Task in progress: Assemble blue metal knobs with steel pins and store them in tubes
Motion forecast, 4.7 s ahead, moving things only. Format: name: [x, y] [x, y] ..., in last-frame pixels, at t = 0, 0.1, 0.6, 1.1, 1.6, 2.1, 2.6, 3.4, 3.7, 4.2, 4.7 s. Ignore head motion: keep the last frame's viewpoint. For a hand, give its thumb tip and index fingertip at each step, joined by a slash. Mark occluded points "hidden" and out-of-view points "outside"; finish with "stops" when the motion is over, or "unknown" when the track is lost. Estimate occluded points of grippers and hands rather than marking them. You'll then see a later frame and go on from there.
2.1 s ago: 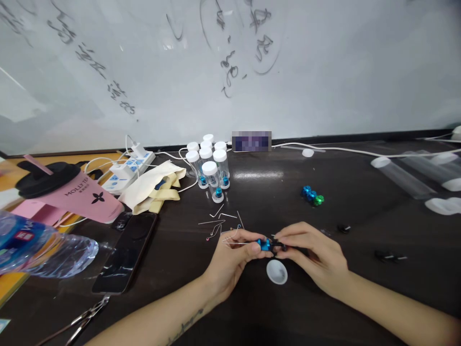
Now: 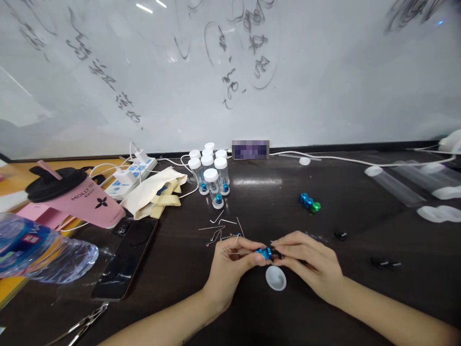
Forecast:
blue metal knob with steel pins: [264, 253] [264, 253] [265, 253] [266, 254] [268, 257] [262, 248] stops
black knob with threaded stud: [275, 252] [275, 252] [277, 250] [278, 251] [279, 253] [274, 247] [273, 247] [270, 244] [272, 246] [273, 249] [272, 245]
left hand: [266, 257]/[262, 248] [267, 259]/[262, 249] [269, 261]/[265, 251] [270, 262]/[268, 252] [272, 266]/[268, 254] [265, 252]/[260, 244] [264, 254]/[261, 245] [259, 248]/[255, 241] [262, 252]/[257, 243] stops
right hand: [282, 258]/[275, 252] [281, 259]/[275, 254] [278, 258]/[275, 251] [279, 257]/[278, 251] [280, 252]/[279, 254] [280, 253]/[269, 242] [279, 249]/[269, 239] [280, 249]/[270, 234] [280, 248]/[271, 240] [279, 250]/[271, 245] [279, 248]/[270, 239]

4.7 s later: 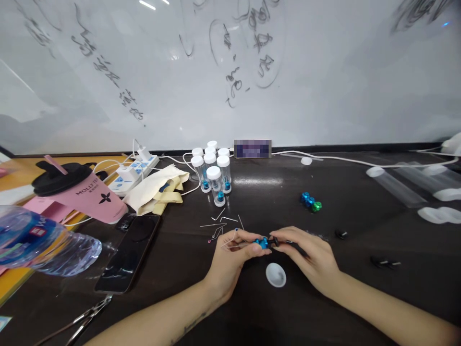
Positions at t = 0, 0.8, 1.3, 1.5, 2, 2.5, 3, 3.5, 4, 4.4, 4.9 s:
right hand: [280, 245]/[271, 236] [294, 243]/[271, 231] [300, 245]/[272, 231] [299, 245]/[272, 233] [299, 243]/[273, 229] [301, 246]/[274, 230] [300, 245]/[273, 234] [299, 244]/[274, 238] stops

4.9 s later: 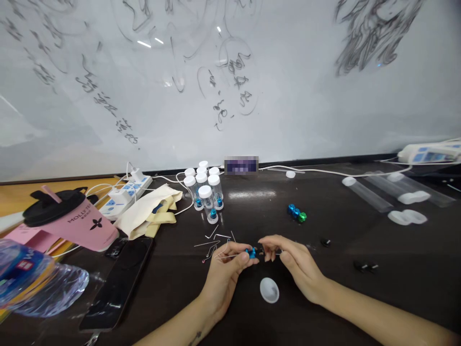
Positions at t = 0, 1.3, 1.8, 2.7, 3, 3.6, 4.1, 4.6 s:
right hand: [282, 252]/[260, 244] [283, 257]/[263, 241] [283, 256]/[262, 241] [284, 256]/[261, 242] [282, 255]/[261, 244] [283, 256]/[262, 245] [266, 253]/[259, 247] [268, 256]/[259, 251]

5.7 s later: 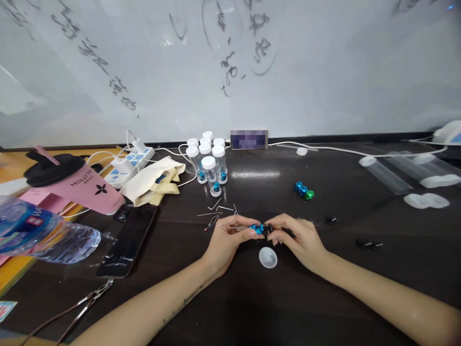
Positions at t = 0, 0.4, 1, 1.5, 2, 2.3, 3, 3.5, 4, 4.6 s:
left hand: [259, 233]/[257, 225] [255, 227]/[253, 220] [258, 231]/[255, 223] [254, 227]/[252, 219] stops
right hand: [269, 231]/[268, 232] [274, 230]/[266, 215] [273, 226]/[265, 223] [285, 225]/[264, 216] stops

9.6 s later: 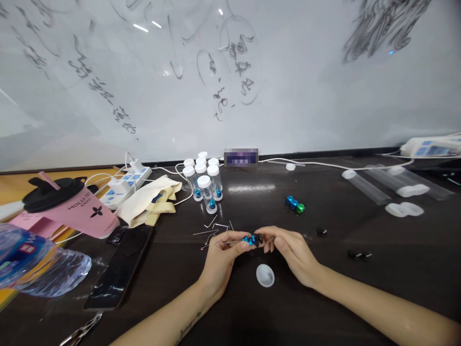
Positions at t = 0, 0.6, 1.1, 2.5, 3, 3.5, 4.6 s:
right hand: [275, 237]/[257, 233] [276, 237]/[257, 231] [276, 237]/[257, 232] [277, 236]/[257, 233] [277, 239]/[257, 231] [276, 238]/[257, 232] [262, 245]/[256, 242]

